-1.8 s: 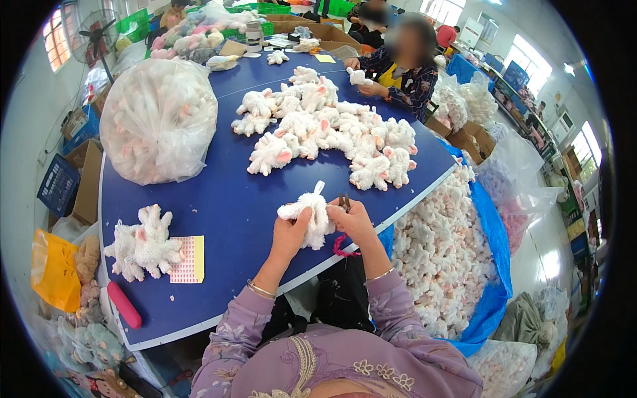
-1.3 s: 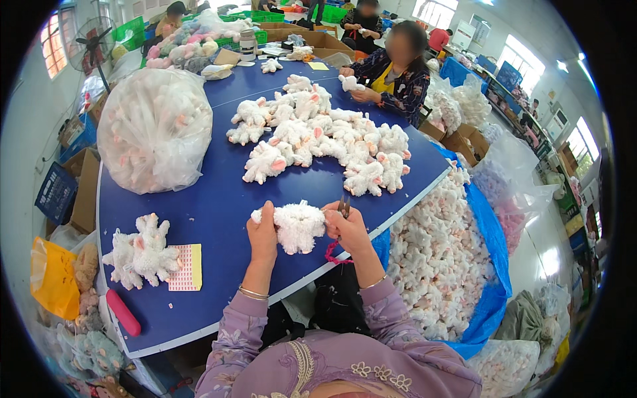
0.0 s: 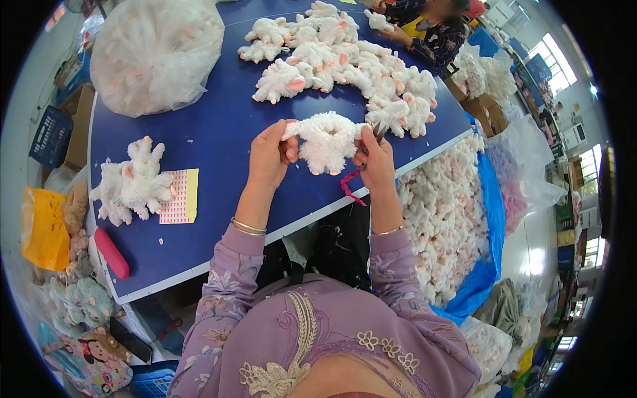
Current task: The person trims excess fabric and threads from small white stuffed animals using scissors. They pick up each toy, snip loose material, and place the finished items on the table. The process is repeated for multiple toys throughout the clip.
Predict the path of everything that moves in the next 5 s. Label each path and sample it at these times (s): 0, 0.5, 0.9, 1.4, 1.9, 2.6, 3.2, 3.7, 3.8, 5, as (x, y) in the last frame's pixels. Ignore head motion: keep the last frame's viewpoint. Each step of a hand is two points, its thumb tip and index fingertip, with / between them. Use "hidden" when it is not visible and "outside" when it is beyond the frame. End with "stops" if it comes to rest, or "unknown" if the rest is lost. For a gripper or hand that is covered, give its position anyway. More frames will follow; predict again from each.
white plush lamb: (326, 141) (330, 143) (326, 136) (311, 144) (318, 140) (315, 150) (317, 151) stops
thread snips with pink cord: (377, 134) (370, 133) (380, 137) (365, 147) (370, 134) (339, 141) (364, 129) (351, 142) (351, 141) (387, 138)
left hand: (282, 122)/(296, 124) (293, 126)/(299, 129) (278, 121)/(286, 126) (273, 121)/(284, 126) (293, 127)/(304, 124) (308, 134)/(314, 134) (301, 132)/(311, 130) (302, 135)/(312, 132) (302, 135)/(312, 131) (307, 141)/(311, 136)
right hand: (367, 128)/(360, 138) (361, 129)/(351, 137) (368, 131)/(359, 141) (364, 132)/(349, 135) (351, 133)/(347, 133) (334, 140)/(338, 135) (364, 134)/(360, 136) (349, 149)/(354, 141) (349, 150)/(353, 141) (369, 128)/(369, 134)

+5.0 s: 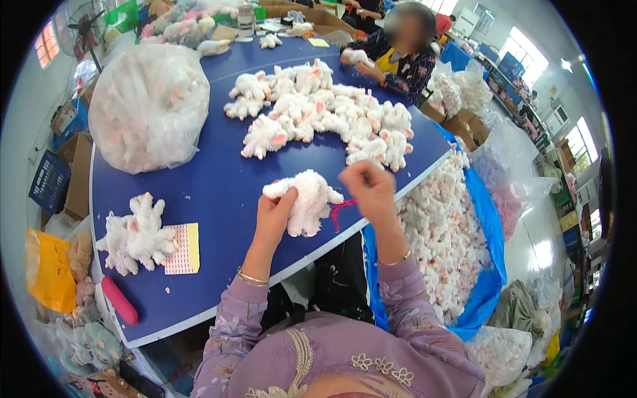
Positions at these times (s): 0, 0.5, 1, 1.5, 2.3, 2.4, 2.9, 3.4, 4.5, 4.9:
white plush lamb: (307, 201) (306, 217) (290, 206) (278, 210) (278, 190) (277, 189) (269, 190) (316, 146) hidden hidden
thread snips with pink cord: (366, 178) (345, 194) (308, 174) (282, 167) (296, 176) (304, 170) (292, 175) hidden (310, 149) (294, 163)
white plush lamb: (264, 137) (264, 137) (264, 137) (264, 137) (264, 137) (264, 137) (264, 137) (264, 137) (264, 155) (254, 170)
white plush lamb: hidden hidden hidden hidden hidden hidden hidden hidden (286, 130) (277, 148)
left hand: (295, 190)/(298, 185) (296, 194)/(315, 193) (292, 210)/(295, 199) (276, 201)/(279, 192) (268, 178)/(273, 175) (267, 178)/(271, 174) (252, 176)/(259, 171) (241, 170)/(258, 168) (265, 174)/(258, 165) (266, 177)/(263, 169)
right hand: (348, 172)/(349, 177) (325, 210)/(322, 177) (294, 178)/(303, 180) (269, 173)/(270, 182) (283, 180)/(285, 180) (289, 171)/(291, 177) (279, 182)/(282, 183) (345, 151)/(334, 159) (293, 146)/(287, 156) (279, 169)/(280, 173)

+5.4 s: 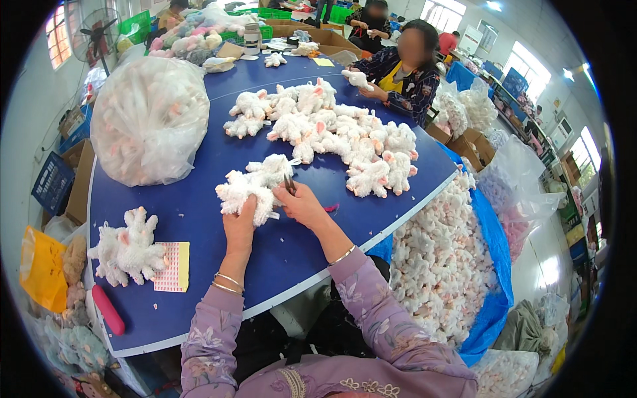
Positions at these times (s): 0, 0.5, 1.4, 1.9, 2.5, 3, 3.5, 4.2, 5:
thread snips with pink cord: (290, 185) (308, 179) (295, 186) (319, 176) (298, 187) hidden hidden (288, 172) (299, 166)
white plush lamb: (247, 196) (263, 195) (273, 220) (284, 206) (259, 190) (318, 168) hidden hidden hidden
white plush lamb: (273, 170) (273, 170) (273, 170) (273, 170) (273, 170) (273, 170) (269, 174) (270, 203) (278, 209)
left hand: (251, 194)/(251, 190) (236, 192)/(244, 202) (259, 204)/(259, 200) (270, 209)/(265, 200) (231, 189)/(241, 188) (206, 187)/(216, 187) (251, 200)/(247, 192) (267, 212)/(270, 208) (283, 220)/(286, 219)
right hand: (275, 190)/(278, 196) (289, 185)/(284, 181) (278, 188)/(281, 195) (302, 172)/(297, 180) (285, 189)/(282, 191) (352, 164)/(338, 161) (280, 173)/(287, 158) (274, 178)/(273, 182) (285, 170)/(289, 179)

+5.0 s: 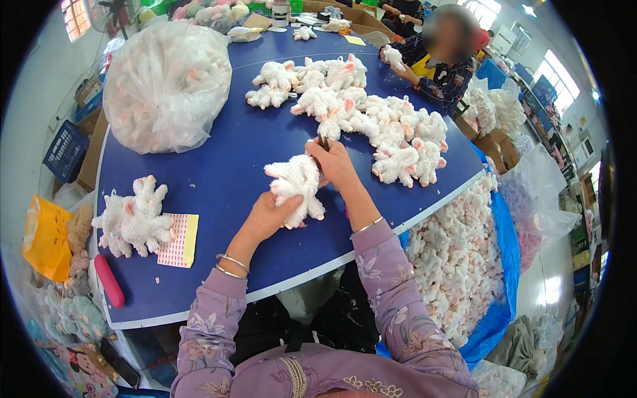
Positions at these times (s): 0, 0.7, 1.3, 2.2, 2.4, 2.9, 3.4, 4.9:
thread snips with pink cord: (323, 143) (311, 151) (308, 155) (318, 149) (306, 161) (294, 171) (298, 166) (302, 176)
white plush lamb: (297, 187) (294, 194) (295, 204) (291, 196) (261, 179) (260, 177) (263, 181) (256, 173)
left hand: (301, 199)/(305, 199) (299, 192)/(295, 184) (294, 190)/(295, 194) (282, 179)/(289, 181) (248, 167)/(259, 168) (253, 169)/(257, 164) (258, 169)/(261, 163) (257, 167)/(262, 155)
right hand: (308, 146)/(311, 156) (297, 153)/(301, 165) (293, 159)/(298, 168) (301, 149)/(302, 160) (293, 158)/(290, 169) (278, 181)/(277, 178) (282, 179)/(282, 180) (281, 189)/(288, 178)

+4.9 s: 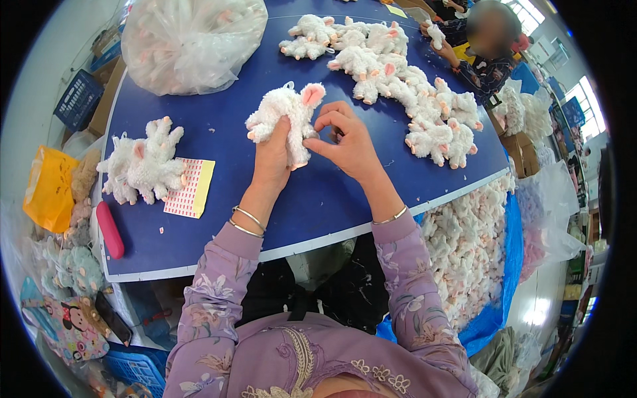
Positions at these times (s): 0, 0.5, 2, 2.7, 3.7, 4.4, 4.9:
thread snips with pink cord: (335, 132) hidden (232, 212) (276, 232) (295, 219) stops
white plush lamb: (286, 121) (283, 129) (238, 277) (250, 284) (274, 280) stops
yellow sheet of red stickers: (189, 188) (189, 188) (199, 190) (235, 212) (263, 208) stops
left hand: (286, 116)/(292, 105) (282, 126)/(286, 115) (240, 295)/(236, 267) (247, 300)/(248, 282) (264, 293)/(266, 275) (264, 292)/(268, 271) (267, 290)/(276, 263)
right hand: (310, 143)/(320, 132) (305, 138)/(306, 137) (233, 213)/(228, 206) (279, 237)/(273, 229) (291, 229)/(299, 217) stops

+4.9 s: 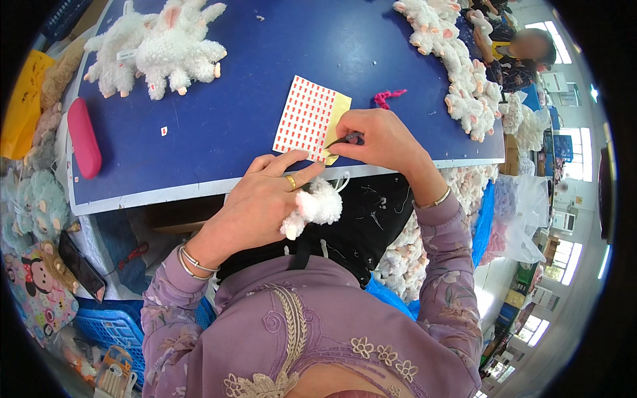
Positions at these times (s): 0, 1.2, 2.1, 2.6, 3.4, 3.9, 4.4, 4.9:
thread snips with pink cord: (345, 139) (345, 139) (348, 143) (347, 144) (428, 118) (421, 149) (410, 150) (465, 148)
white plush lamb: (316, 206) (317, 205) (317, 205) (318, 205) (313, 144) (354, 127) (358, 134) (363, 120)
small red arrow sticker: hidden hidden hidden (324, 151) (420, 117) (393, 152) (381, 158) (384, 152)
left hand: (299, 220)/(321, 187) (301, 219)/(318, 194) (301, 218)/(320, 189) (300, 219)/(318, 191) (318, 151)/(321, 145) (369, 119)/(372, 105) (379, 131)/(380, 115) (382, 111)/(386, 95)
right hand: (337, 150)/(350, 139) (337, 152)/(346, 140) (338, 150)/(351, 142) (336, 152)/(350, 144) (418, 116)/(427, 118) (399, 164)/(422, 148) (394, 167)/(415, 147) (429, 159)/(435, 138)

